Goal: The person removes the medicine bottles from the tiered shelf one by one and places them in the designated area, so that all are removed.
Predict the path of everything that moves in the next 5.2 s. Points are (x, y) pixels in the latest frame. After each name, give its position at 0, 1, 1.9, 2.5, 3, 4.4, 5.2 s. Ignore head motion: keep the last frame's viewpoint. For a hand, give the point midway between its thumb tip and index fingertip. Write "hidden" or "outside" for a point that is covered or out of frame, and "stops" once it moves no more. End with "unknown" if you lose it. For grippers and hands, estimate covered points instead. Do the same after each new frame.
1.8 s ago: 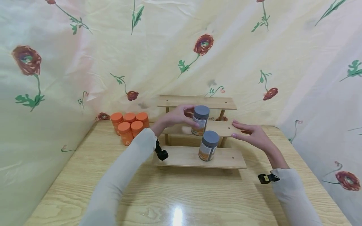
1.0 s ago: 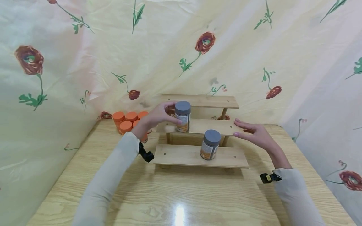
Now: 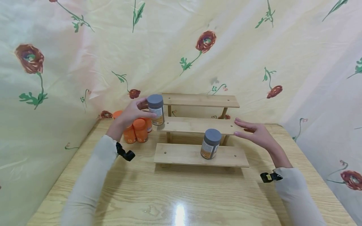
gray-capped medicine bottle: (157, 110) (132, 111) (118, 114) (112, 117) (110, 117) (112, 125) (114, 128)
left hand: (162, 107) (137, 108) (123, 111) (118, 114) (116, 115) (116, 122) (118, 125)

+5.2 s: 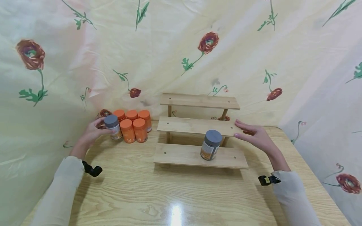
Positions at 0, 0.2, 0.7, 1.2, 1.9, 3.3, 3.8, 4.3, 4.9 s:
left hand: (118, 124) (119, 125) (120, 126) (120, 128) (120, 127) (140, 104) (173, 109) (200, 121) (213, 133)

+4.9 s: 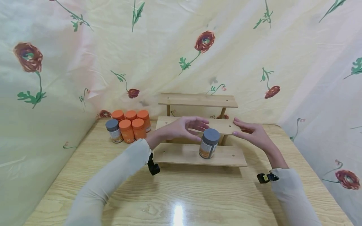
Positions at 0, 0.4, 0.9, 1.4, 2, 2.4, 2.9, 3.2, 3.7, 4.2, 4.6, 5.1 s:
gray-capped medicine bottle: (209, 144) (209, 144) (209, 144) (209, 144) (208, 144) (206, 144) (196, 140) (187, 137) (171, 130) (157, 127) (150, 127) (144, 130)
left hand: (210, 131) (212, 138) (212, 142) (213, 142) (213, 142) (211, 142) (201, 138) (193, 134) (176, 127) (161, 125) (154, 124) (148, 127)

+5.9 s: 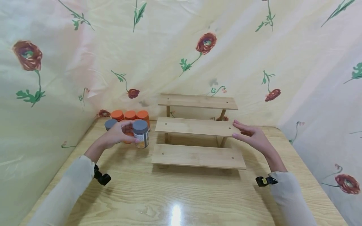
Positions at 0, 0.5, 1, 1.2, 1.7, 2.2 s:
gray-capped medicine bottle: (141, 134) (139, 137) (139, 141) (137, 142) stops
left hand: (145, 133) (143, 136) (142, 139) (141, 140) stops

